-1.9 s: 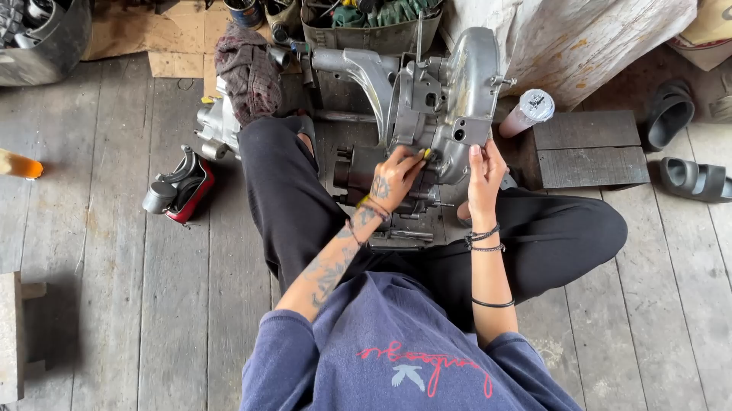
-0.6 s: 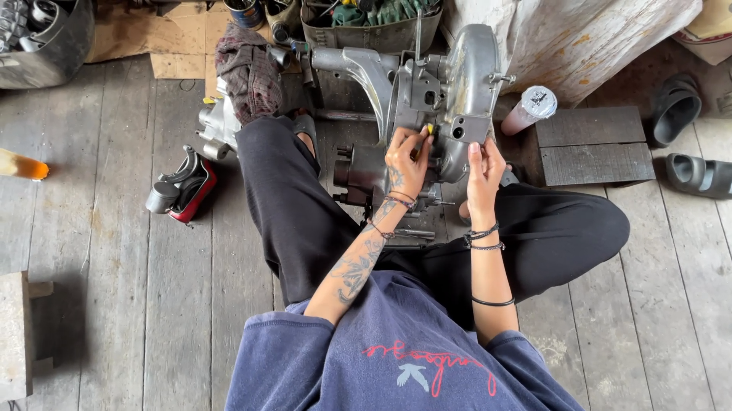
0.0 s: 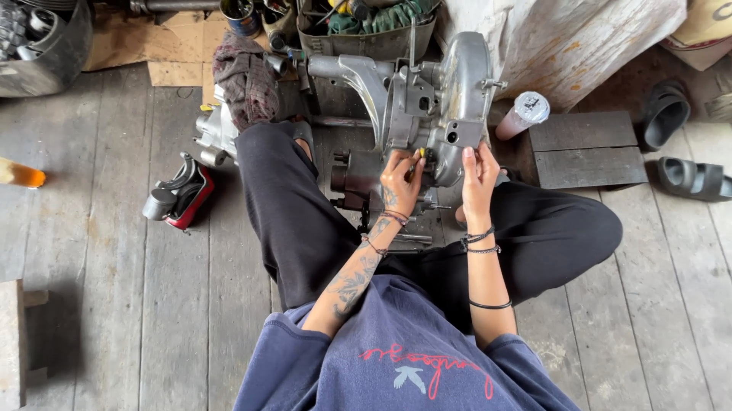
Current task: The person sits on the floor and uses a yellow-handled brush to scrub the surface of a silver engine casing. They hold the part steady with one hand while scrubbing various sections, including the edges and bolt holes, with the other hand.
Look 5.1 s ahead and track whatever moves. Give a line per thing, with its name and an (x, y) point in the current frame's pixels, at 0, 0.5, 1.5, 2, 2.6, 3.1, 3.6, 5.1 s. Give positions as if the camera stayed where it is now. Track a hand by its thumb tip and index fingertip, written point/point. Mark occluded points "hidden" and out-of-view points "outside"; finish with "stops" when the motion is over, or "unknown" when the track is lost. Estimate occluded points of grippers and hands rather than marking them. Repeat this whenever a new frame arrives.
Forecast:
yellow-handled brush: (417, 159) (420, 150) (409, 163) (399, 177) (417, 201) (487, 170) (434, 180) (446, 182)
left hand: (423, 158)/(421, 155) (426, 147)/(424, 145) (418, 162)/(419, 160) (399, 173)/(375, 149) (401, 166)/(405, 166) (385, 149)/(379, 142) (396, 151)/(389, 144) (419, 166)/(410, 153)
right hand: (465, 147)/(460, 150) (468, 146)/(461, 139) (467, 150)/(463, 155) (398, 208)/(396, 202) (412, 213)/(404, 211) (494, 178)/(509, 158) (432, 186)/(429, 185) (446, 197)/(431, 204)

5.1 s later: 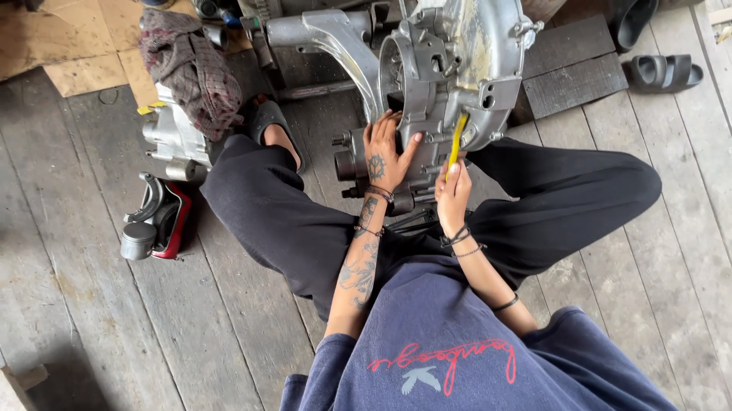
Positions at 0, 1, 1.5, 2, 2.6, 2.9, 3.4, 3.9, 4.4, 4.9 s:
yellow-handled brush: (455, 146) (495, 121) hidden hidden (458, 138) (460, 152) (443, 155) (459, 150) (478, 136) hidden
right hand: (459, 163)/(442, 173) (520, 103)/(519, 110) (459, 92)/(462, 95) (456, 103)/(463, 110) (469, 153)/(470, 159) (473, 175)/(471, 159) (440, 176)/(436, 177) (458, 169)/(458, 165) (508, 136)/(507, 138) (462, 126)/(466, 133)

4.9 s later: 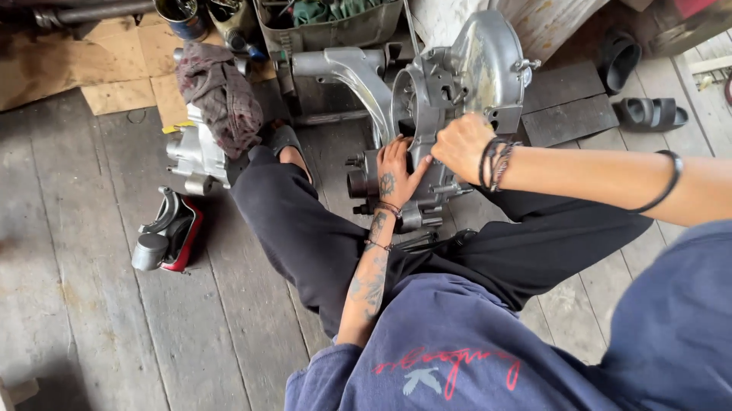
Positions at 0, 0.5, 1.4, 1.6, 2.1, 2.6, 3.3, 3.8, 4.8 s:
yellow-handled brush: hidden hidden (486, 180) (487, 184) (492, 199) (445, 207) (431, 205) (421, 203) (420, 204)
left hand: (432, 156)/(415, 142) (433, 158)/(416, 143) (428, 159)/(411, 144) (427, 159)/(410, 145) (425, 167)/(416, 152) (446, 183)/(434, 162) (440, 174)/(442, 163) stops
right hand: (462, 148)/(465, 155) (478, 132)/(487, 145) (510, 196)/(505, 188) (503, 198)/(500, 195) (500, 212)/(493, 201) (450, 224)/(453, 197) (504, 120)/(490, 119) (488, 127)/(486, 131) (481, 128)/(480, 133)

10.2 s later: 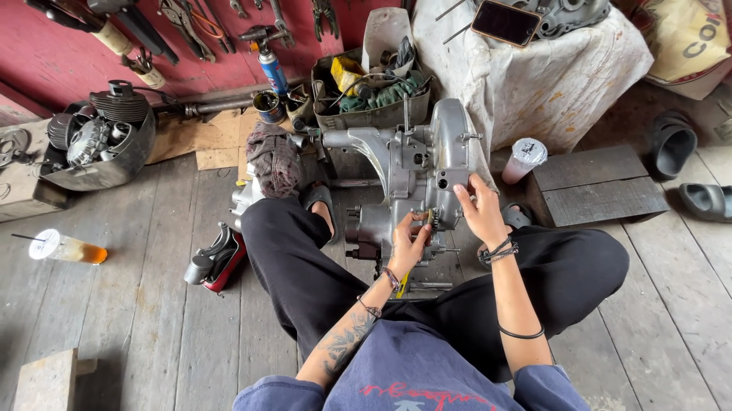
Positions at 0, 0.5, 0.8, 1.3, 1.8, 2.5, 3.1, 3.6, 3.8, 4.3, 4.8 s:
yellow-handled brush: (414, 253) (412, 251) (414, 254) (412, 249) (412, 242) (409, 223) (405, 199) (409, 213) (406, 224) (404, 224) (404, 235)
left hand: (426, 225)/(428, 218) (427, 221)/(430, 215) (427, 222)/(430, 215) (423, 217)/(427, 212) (425, 209)/(427, 204) (417, 209)/(422, 200) (414, 199)/(411, 190) (421, 202)/(419, 194) (414, 197)/(412, 189) (417, 198)/(415, 195) (417, 208)/(417, 202)

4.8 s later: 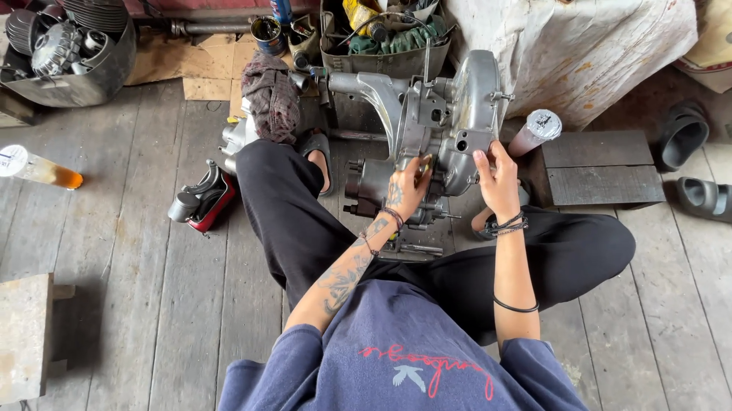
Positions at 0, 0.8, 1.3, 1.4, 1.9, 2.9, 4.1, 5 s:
yellow-handled brush: (411, 196) (411, 199) (428, 186) (428, 180) (398, 173) (400, 164) (383, 183) (391, 215)
left hand: (429, 170)/(429, 163) (430, 171)/(430, 164) (439, 177)/(438, 169) (440, 173)/(441, 165) (434, 169)/(436, 168) (431, 170)/(441, 168) (412, 173)/(410, 175) (416, 198)/(411, 200)
right hand: (479, 151)/(480, 158) (481, 149)/(482, 157) (480, 147)/(481, 157) (477, 148)/(479, 158) (480, 150)/(480, 160) (479, 150)/(479, 159) (482, 152)/(481, 160) (498, 162)/(498, 156)

